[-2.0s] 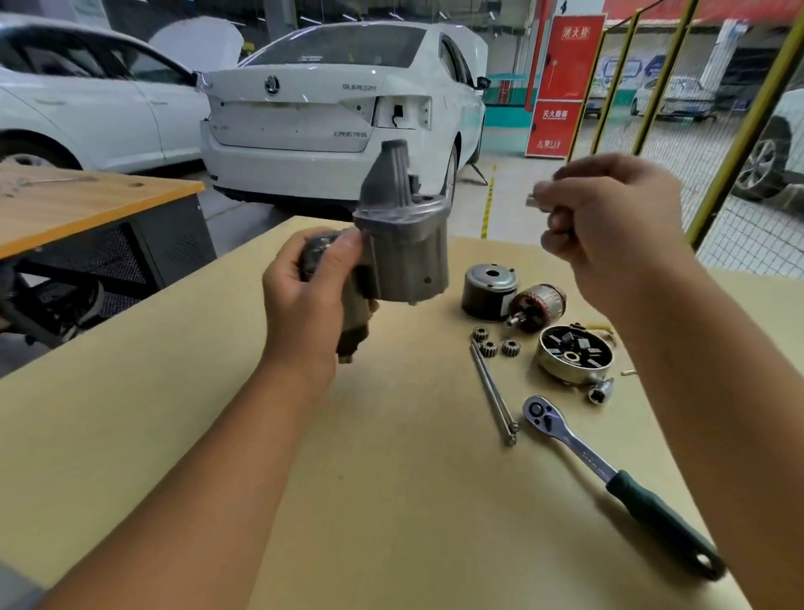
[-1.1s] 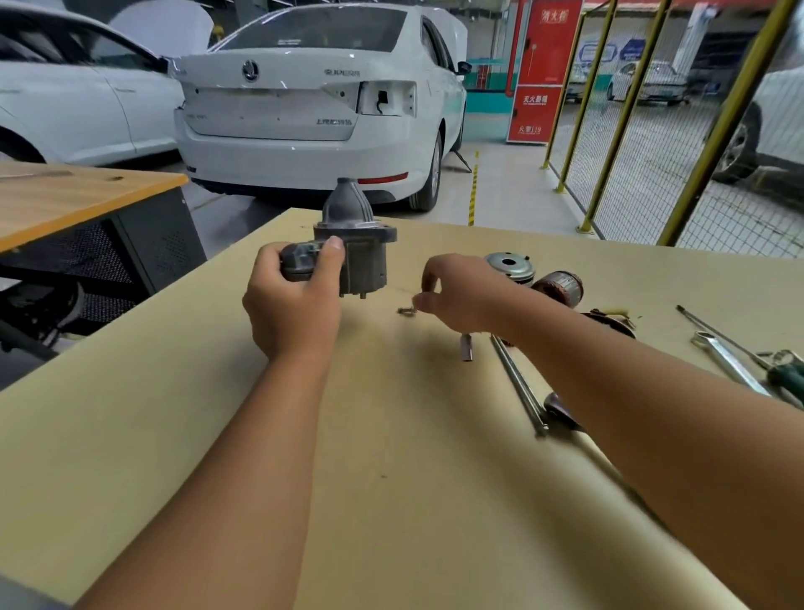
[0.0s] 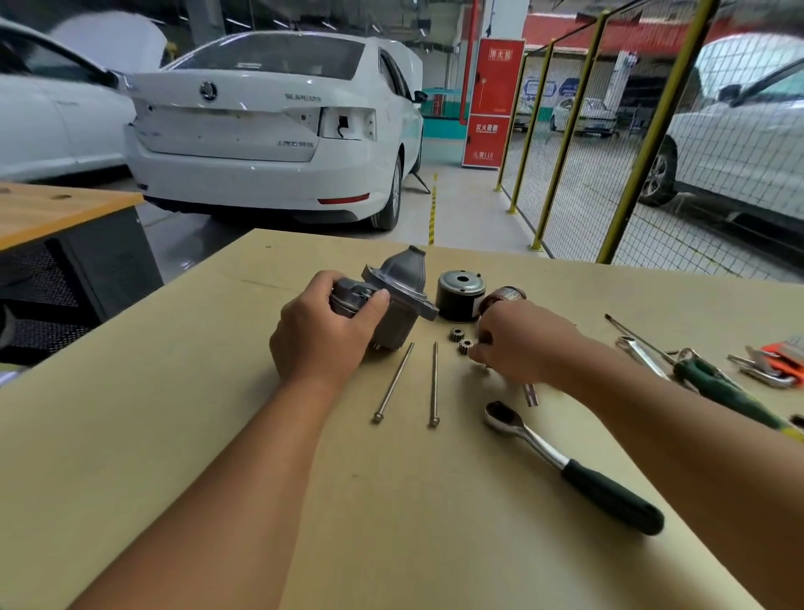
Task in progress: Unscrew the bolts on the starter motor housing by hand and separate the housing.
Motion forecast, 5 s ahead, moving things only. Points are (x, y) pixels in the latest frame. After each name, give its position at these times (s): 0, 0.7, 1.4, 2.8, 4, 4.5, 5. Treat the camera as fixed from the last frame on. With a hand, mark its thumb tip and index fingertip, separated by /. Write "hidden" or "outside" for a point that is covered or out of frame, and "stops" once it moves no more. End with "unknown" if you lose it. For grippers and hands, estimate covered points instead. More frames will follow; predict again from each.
grey cast starter motor housing: (400, 298) (410, 293) (417, 304) (423, 326) stops
dark cylindrical solenoid: (347, 306) (371, 311) (373, 313) (372, 317) (386, 334) stops
slim chrome socket: (530, 394) (502, 288) (411, 233) (435, 272) (463, 270) (457, 269) (444, 280)
short steel bolt: (481, 366) (462, 361) stops
left hand: (380, 290)/(350, 289) (404, 292)/(370, 292) (413, 304)/(383, 285) (421, 323)/(397, 299) (380, 281)/(389, 296) stops
right hand: (469, 347)/(491, 349) (507, 269)/(505, 277) (412, 231)/(420, 228) (401, 256)/(407, 269) (401, 283)/(398, 258) (398, 286)/(398, 257) (403, 276)/(395, 257)

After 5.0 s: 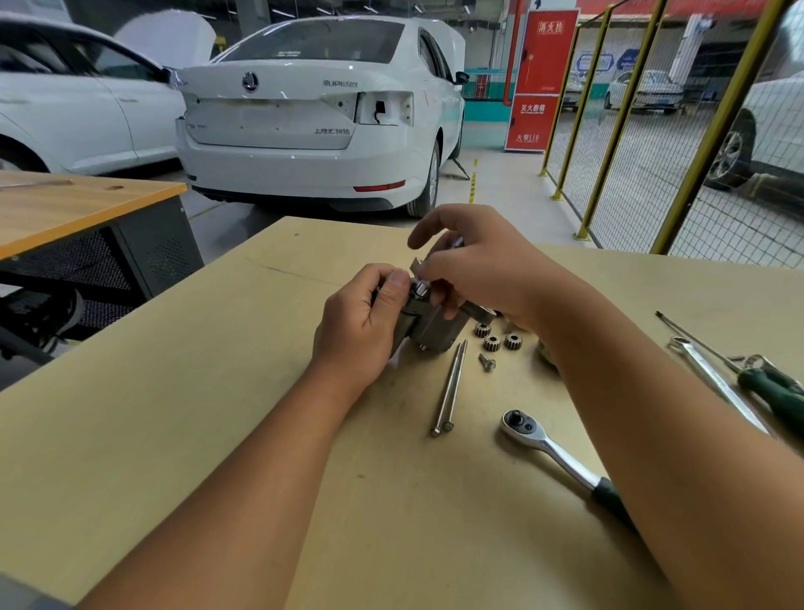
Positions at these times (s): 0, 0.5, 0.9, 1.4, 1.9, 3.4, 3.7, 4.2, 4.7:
slim chrome socket: (433, 274) (432, 277) (429, 279) (423, 289) (423, 289) (428, 266) (431, 260) stops
right hand: (421, 266)/(413, 246) (414, 265)/(418, 249) (413, 270)/(417, 244) (410, 267)/(419, 258) (413, 273)/(421, 251) (439, 231)/(444, 219) (430, 236)/(436, 224) (427, 243)/(433, 213) (433, 245)/(441, 212)

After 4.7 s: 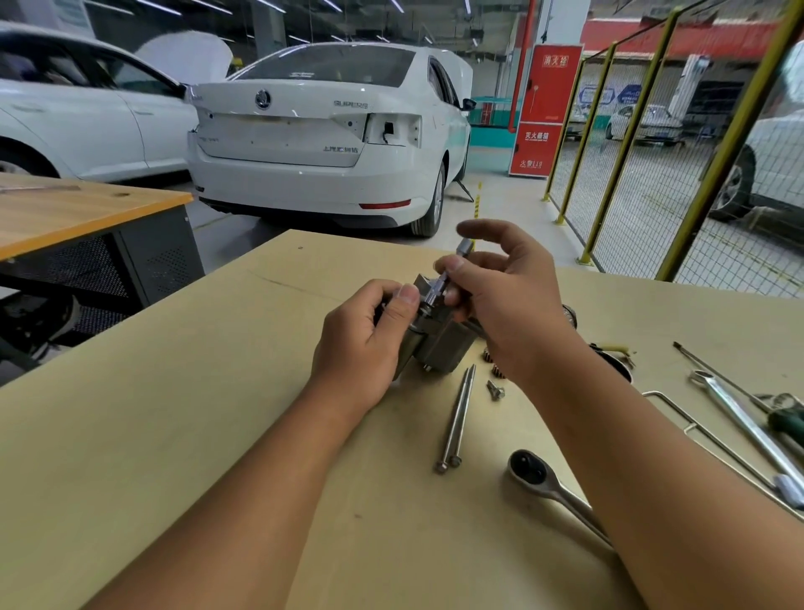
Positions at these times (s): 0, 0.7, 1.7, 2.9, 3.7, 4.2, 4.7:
slim chrome socket: (446, 274) (479, 255) (464, 295) hidden hidden hidden hidden
left hand: (405, 288)/(413, 305) (402, 284)/(409, 300) (392, 279)/(407, 300) stops
right hand: (444, 262)/(455, 228) (441, 246)/(448, 278) (416, 311)/(433, 310) (419, 297)/(439, 319) (437, 329)/(431, 323) (411, 305)/(444, 325) (433, 335)/(437, 327)

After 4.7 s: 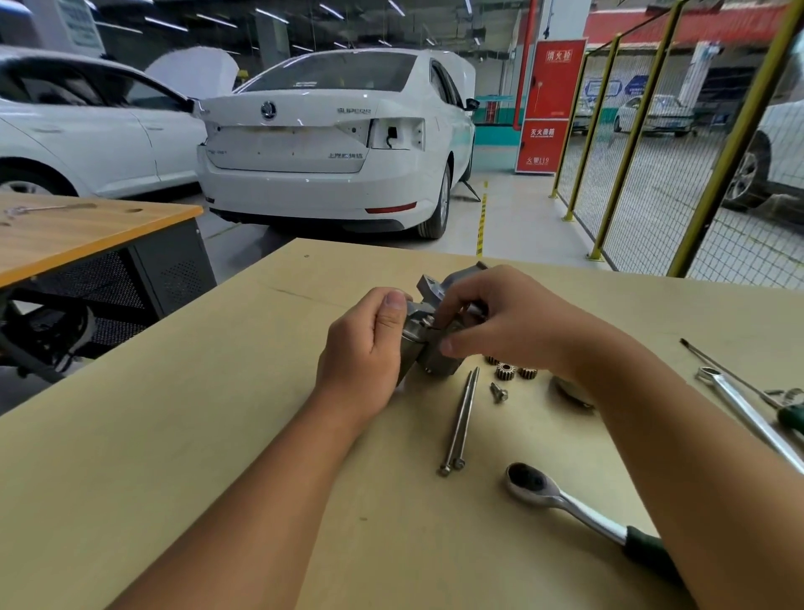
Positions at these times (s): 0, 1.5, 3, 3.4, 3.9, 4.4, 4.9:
grey cast starter motor housing: (436, 331) (442, 342) (440, 345) (439, 333) (437, 348) (438, 326) (439, 347)
right hand: (435, 341)/(438, 332) (416, 313)/(439, 326) (402, 316)/(438, 325) (425, 350)/(435, 326) (398, 326)/(436, 327) (426, 340)/(442, 331) (400, 323)/(442, 331)

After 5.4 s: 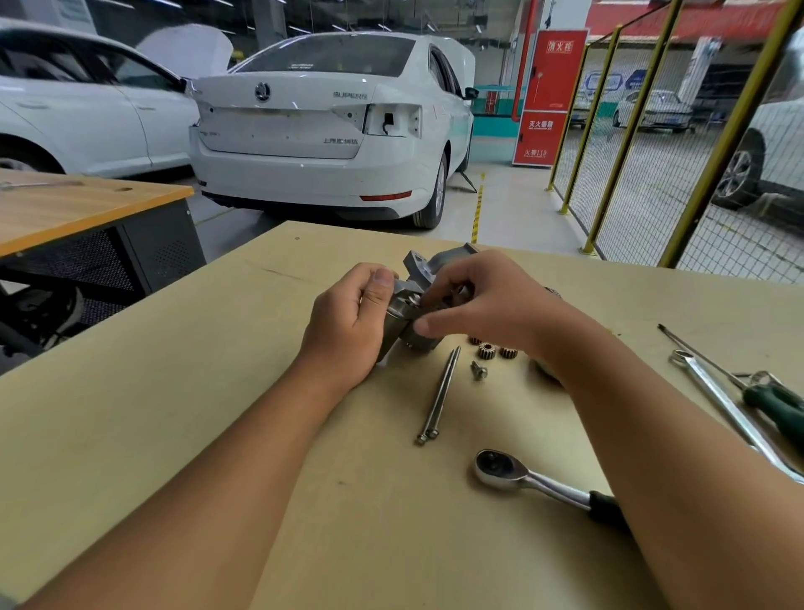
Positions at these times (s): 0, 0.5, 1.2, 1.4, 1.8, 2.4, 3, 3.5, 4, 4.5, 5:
grey cast starter motor housing: (422, 304) (420, 324) (419, 304) (421, 323) (419, 323) (418, 317) (412, 311) (411, 307) (417, 283) stops
dark cylindrical solenoid: (391, 330) (387, 330) (387, 328) (388, 328) (390, 328) (397, 327) (388, 327) (387, 323) (394, 319) (378, 315) (368, 322)
short steel bolt: (413, 299) (413, 299) (411, 299) hidden hidden hidden hidden hidden hidden (474, 379) hidden
right hand: (411, 319)/(422, 311) (390, 303)/(430, 306) (408, 328)/(435, 313) (385, 295)/(437, 315) (400, 304)/(424, 313) (402, 285)/(420, 301) (399, 283)/(413, 294) (407, 279)/(409, 287) (411, 281)/(415, 289) (466, 356)/(491, 375) (455, 379)/(472, 376)

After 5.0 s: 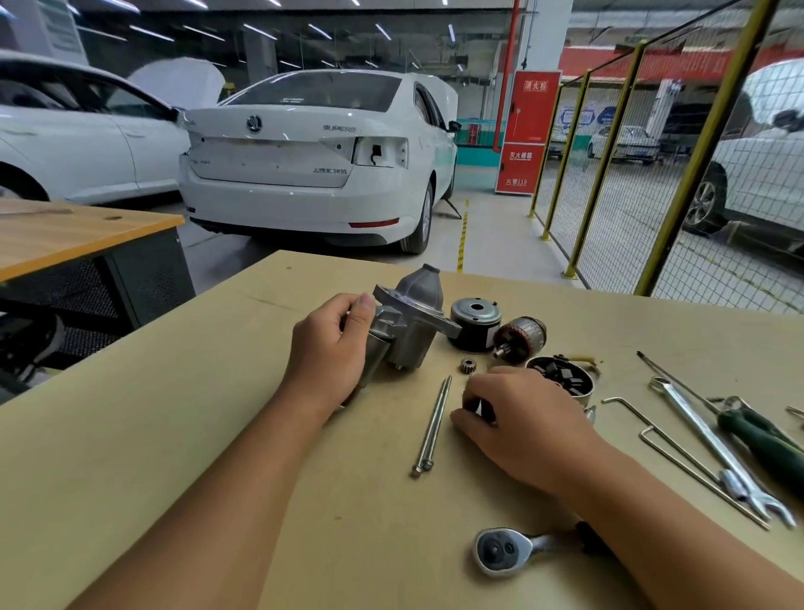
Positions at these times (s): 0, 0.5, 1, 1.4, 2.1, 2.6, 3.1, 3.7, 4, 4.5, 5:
grey cast starter motor housing: (412, 317) (410, 321) (405, 324) (401, 327) (404, 326) (404, 326) (404, 326) (410, 323) (413, 323) (428, 320) (416, 329)
dark cylindrical solenoid: (369, 360) (341, 373) (321, 385) (311, 392) (321, 374) (312, 382) (328, 366) stops
left hand: (363, 296)/(375, 323) (363, 298)/(378, 315) (361, 306)/(334, 355) (363, 323)/(366, 346) (357, 420)/(350, 344) (304, 416)/(327, 363) (360, 416)/(362, 322) (409, 365)/(389, 276) (386, 373)/(395, 263) (417, 370)/(418, 297) (357, 345)/(326, 263)
right hand: (448, 409)/(465, 406) (451, 393)/(459, 391) (442, 405)/(445, 396) (440, 403)/(444, 398) (441, 401)/(441, 398) (443, 403)/(447, 401) (455, 389)/(457, 392) (458, 378)/(460, 374) (456, 378)/(457, 374) (457, 381)/(463, 382) (456, 385)/(461, 380)

